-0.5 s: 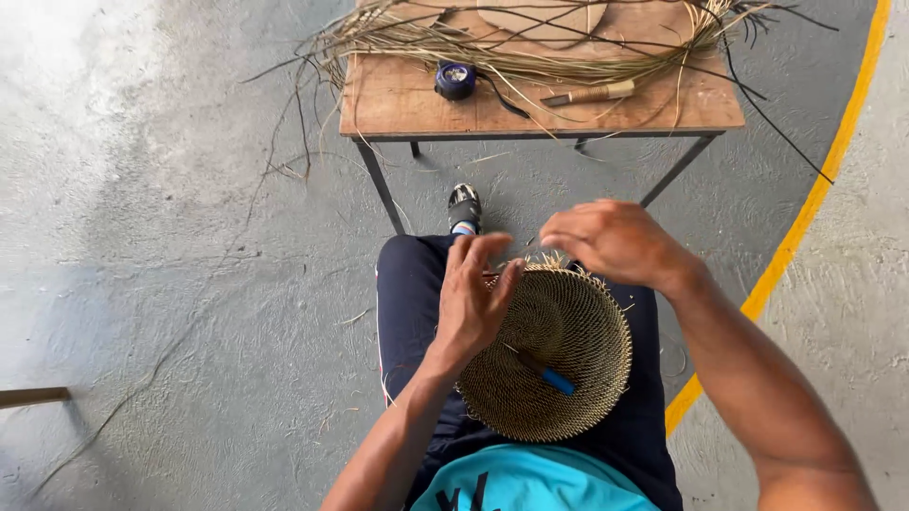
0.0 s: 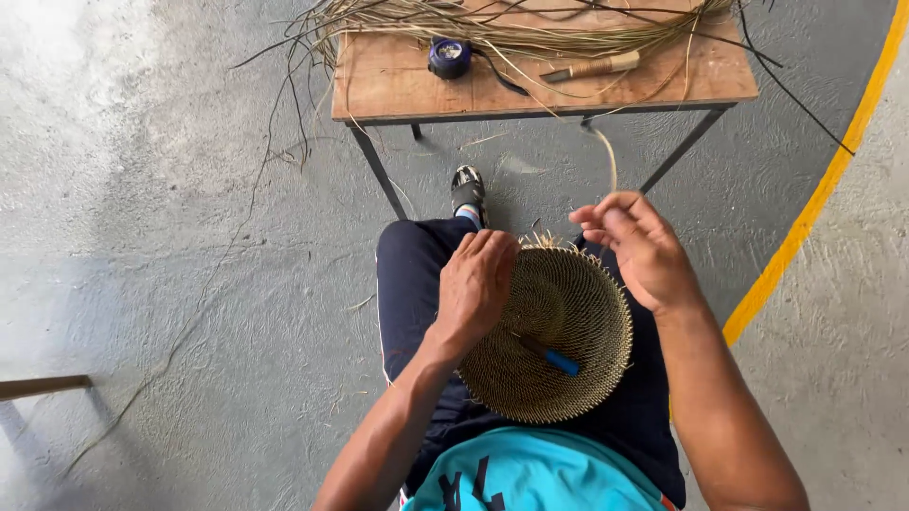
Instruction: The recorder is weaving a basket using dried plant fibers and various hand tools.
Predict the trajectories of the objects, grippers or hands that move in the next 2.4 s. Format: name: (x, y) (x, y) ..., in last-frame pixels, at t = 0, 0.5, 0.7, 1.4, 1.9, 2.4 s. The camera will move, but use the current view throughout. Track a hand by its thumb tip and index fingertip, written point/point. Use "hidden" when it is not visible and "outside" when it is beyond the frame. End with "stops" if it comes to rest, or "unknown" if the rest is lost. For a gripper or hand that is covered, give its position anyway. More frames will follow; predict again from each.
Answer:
round woven basket: (543, 334) (543, 338) (544, 337) (545, 343) (545, 346) (547, 351)
pale dried fiber strand: (614, 173) (630, 174) (617, 190) (617, 174) (593, 181) (560, 197)
left hand: (511, 248)/(510, 242) (534, 264)/(534, 253) (528, 264)/(527, 256) (531, 268)/(529, 263) (529, 273)/(529, 267) (533, 276)/(529, 269)
right hand: (609, 216)/(597, 212) (556, 247)/(556, 242) (558, 246)/(558, 242) (555, 252)/(558, 250) (548, 257)/(548, 253) (545, 262)/(546, 259)

